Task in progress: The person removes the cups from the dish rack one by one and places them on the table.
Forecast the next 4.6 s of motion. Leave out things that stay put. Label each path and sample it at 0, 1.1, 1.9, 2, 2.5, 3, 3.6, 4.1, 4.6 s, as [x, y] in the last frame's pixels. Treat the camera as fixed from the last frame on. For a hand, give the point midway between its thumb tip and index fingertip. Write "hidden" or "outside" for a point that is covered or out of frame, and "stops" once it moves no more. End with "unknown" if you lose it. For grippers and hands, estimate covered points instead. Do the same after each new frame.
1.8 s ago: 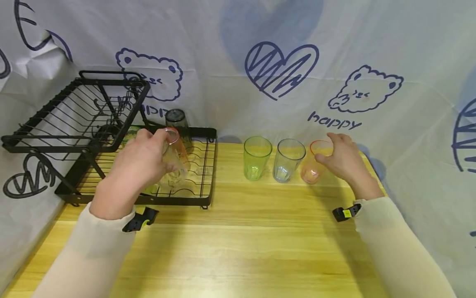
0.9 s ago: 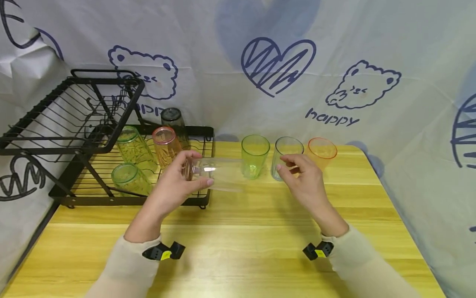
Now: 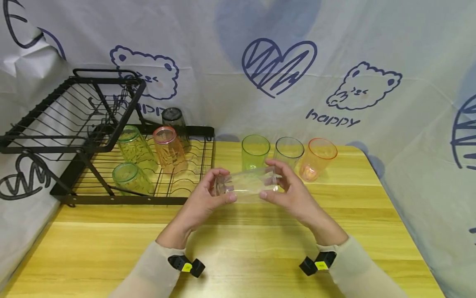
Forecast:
clear plastic cup: [247, 185] [263, 185] [322, 185] [327, 185] [351, 169] [345, 164] stops
left hand: [231, 182] [237, 185] [217, 185] [216, 186] [212, 185] [212, 185] unknown
right hand: [260, 176] [277, 173] [320, 169] [324, 169] [348, 154] [341, 151] stops

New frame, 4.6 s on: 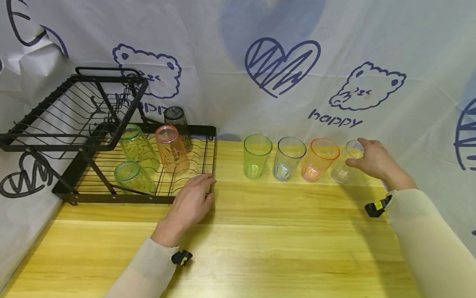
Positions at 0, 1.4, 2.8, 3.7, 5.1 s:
pink translucent cup: [172, 148] [178, 156] [174, 150] [197, 160] [246, 197]
right hand: [346, 149] [346, 148] [346, 148] [329, 140] [262, 185]

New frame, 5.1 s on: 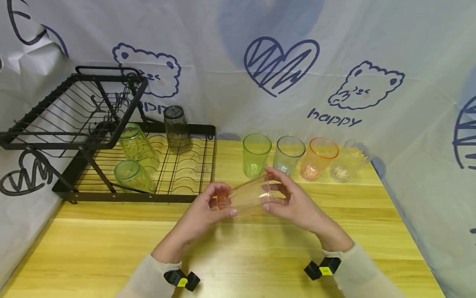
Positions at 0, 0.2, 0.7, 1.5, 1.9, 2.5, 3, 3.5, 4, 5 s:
pink translucent cup: [245, 196] [258, 188] [264, 188] [258, 190] stops
left hand: [232, 196] [224, 191] [213, 186] [211, 186] [211, 185] [211, 185] [211, 186] [211, 185] [206, 169] [185, 116]

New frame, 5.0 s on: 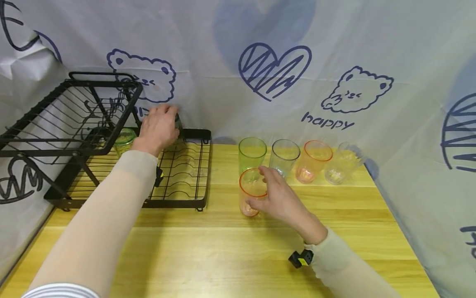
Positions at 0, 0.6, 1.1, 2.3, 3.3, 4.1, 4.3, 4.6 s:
dark gray translucent cup: [176, 134] [175, 134] [174, 133] [198, 134] [254, 166] [286, 182] [298, 190] [303, 193]
left hand: [180, 120] [183, 123] [182, 123] [190, 122] [233, 160] [229, 176] [217, 179] [211, 186]
right hand: [251, 182] [251, 182] [251, 182] [258, 177] [275, 156] [302, 168] [312, 173] [306, 177]

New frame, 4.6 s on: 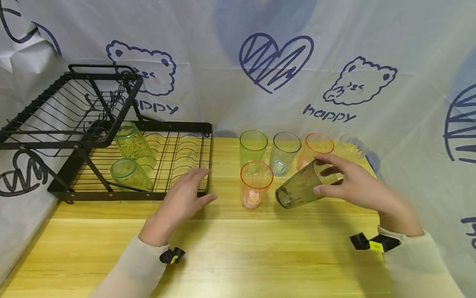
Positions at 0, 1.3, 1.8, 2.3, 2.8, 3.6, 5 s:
dark gray translucent cup: [303, 185] [288, 186] stops
green translucent cup: [135, 144] [135, 144] [135, 144] [135, 144] [135, 144] [135, 144] [146, 152]
left hand: [212, 179] [209, 183] [210, 183] [210, 183] [210, 182] [210, 179] [141, 130]
right hand: [307, 171] [284, 174] stops

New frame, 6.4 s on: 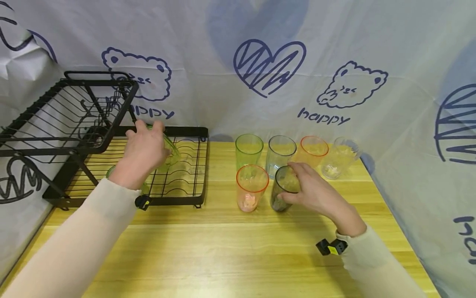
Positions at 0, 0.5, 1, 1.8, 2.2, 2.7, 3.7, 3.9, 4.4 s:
green translucent cup: [162, 149] [174, 154] [176, 172] [231, 224] [243, 220] [250, 217] [318, 205] [324, 198] [318, 190]
left hand: [169, 140] [174, 143] [172, 161] [216, 213] [227, 216] [229, 219] [207, 190] stops
right hand: [280, 176] [281, 172] [279, 167] [265, 195] [261, 209] [265, 205] [309, 191] [315, 183] [313, 177]

